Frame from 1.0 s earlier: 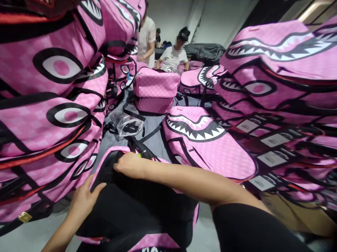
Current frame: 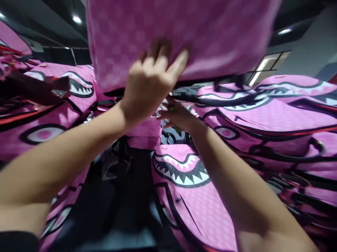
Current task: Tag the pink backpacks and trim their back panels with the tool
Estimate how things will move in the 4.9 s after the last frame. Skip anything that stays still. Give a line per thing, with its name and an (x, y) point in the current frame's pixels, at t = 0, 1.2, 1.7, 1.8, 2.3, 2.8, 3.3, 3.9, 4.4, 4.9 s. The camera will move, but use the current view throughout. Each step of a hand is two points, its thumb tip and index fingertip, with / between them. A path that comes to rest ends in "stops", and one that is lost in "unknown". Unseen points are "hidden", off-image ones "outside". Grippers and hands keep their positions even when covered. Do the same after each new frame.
pink shark backpack: (182, 39) (144, 111) (144, 111) (144, 111) (144, 111) (144, 111) (144, 111) hidden hidden hidden
pink shark backpack: (192, 196) (203, 244) (152, 236) (142, 234) (149, 241) (133, 243) (138, 236) (133, 227) (128, 218) (128, 215)
green pen-shaped tool: (172, 108) outside hidden hidden hidden outside outside (181, 229) (181, 233) (178, 228)
left hand: (162, 77)/(175, 64) (146, 179)/(141, 179) (98, 184)/(111, 184) (93, 194)/(102, 190) (118, 209)/(117, 192) (161, 240)/(164, 226) (160, 214)/(148, 200) (157, 226)/(156, 216) (157, 225)/(155, 224) (157, 225)/(156, 225)
right hand: (160, 115)/(163, 100) outside unknown

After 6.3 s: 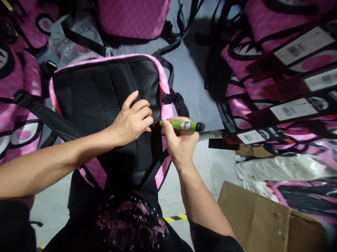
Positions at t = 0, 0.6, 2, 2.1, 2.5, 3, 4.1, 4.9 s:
pink shark backpack: (111, 122) (70, 161) (105, 164) (106, 163) (103, 162) (100, 161) (96, 157) (92, 155)
green pen-shaped tool: (181, 125) (244, 220) (119, 139) (117, 136) (119, 137) (119, 137) (118, 135) (112, 135)
left hand: (149, 126)/(147, 122) (146, 174)/(127, 148) (101, 123)/(107, 88) (102, 123)/(107, 88) (100, 120)/(104, 87) (107, 122)/(118, 82) (107, 115)/(115, 84) (104, 108)/(113, 85)
right hand: (162, 121)/(165, 124) (188, 192)/(193, 163) (110, 144)/(107, 136) (108, 143)/(105, 136) (114, 139)/(106, 136) (113, 138)/(106, 134) (109, 137)/(106, 136) (105, 137)/(104, 132)

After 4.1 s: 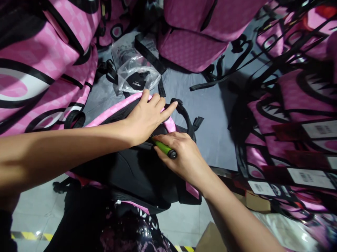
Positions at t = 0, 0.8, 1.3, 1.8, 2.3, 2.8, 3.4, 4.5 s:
pink shark backpack: (132, 160) (128, 157) (127, 156) (128, 156) (127, 155) (128, 155) (133, 163) (144, 172)
green pen-shaped tool: (165, 148) (160, 147) (163, 148) (165, 149) (161, 145) (162, 145) (164, 148) (146, 141)
left hand: (154, 125)/(176, 103) (156, 119)/(173, 103) (156, 118)/(172, 103) (156, 118)/(172, 104) (156, 117)/(171, 103) (157, 116)/(171, 104) (138, 127)/(168, 98) (124, 118)/(150, 88)
right hand: (155, 147)/(151, 145) (153, 146)/(150, 140) (154, 145)/(153, 141) (155, 144)/(153, 141) (152, 142)/(150, 138) (153, 143)/(151, 139) (156, 145)/(154, 144) (138, 139)/(136, 133)

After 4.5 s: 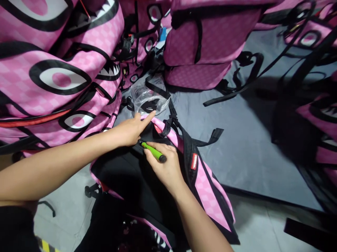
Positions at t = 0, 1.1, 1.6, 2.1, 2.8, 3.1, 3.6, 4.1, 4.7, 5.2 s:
pink shark backpack: (155, 182) (153, 176) (152, 175) (152, 174) (150, 174) (152, 174) (150, 171) (143, 157) (142, 172) (129, 205)
green pen-shaped tool: (153, 151) (150, 148) (152, 148) (153, 148) (150, 147) (152, 149) (223, 103) (155, 102) (177, 107) (169, 144)
small black and pink tag: hidden hidden hidden hidden hidden hidden hidden hidden (170, 108) (143, 130)
left hand: (137, 134)/(155, 112) (136, 132)/(154, 112) (137, 132)/(154, 112) (137, 132)/(154, 112) (137, 132)/(154, 113) (137, 132)/(153, 113) (122, 137)/(141, 121) (127, 132)/(143, 118) (136, 132)/(142, 112) (139, 134)/(138, 132)
right hand: (146, 150)/(145, 145) (145, 148)/(143, 142) (145, 147)/(142, 141) (147, 148)/(146, 143) (146, 146)/(144, 141) (145, 146)/(144, 141) (196, 104)/(189, 96) (154, 107)/(155, 105) (174, 107)/(166, 104) (152, 138)/(152, 136)

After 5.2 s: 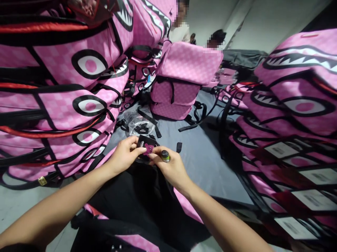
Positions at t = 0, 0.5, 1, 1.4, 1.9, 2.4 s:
pink shark backpack: (140, 203) (140, 198) (141, 193) (146, 191) (214, 208) hidden
green pen-shaped tool: (165, 155) (139, 162) (126, 156) (158, 134) (224, 90) outside
left hand: (146, 148)/(143, 147) (119, 165)/(115, 155) (117, 164)/(114, 156) (117, 165)/(115, 157) (184, 192)/(199, 164) unknown
right hand: (154, 151)/(152, 150) (144, 163)/(137, 163) (128, 160)/(123, 157) (157, 172)/(153, 174) unknown

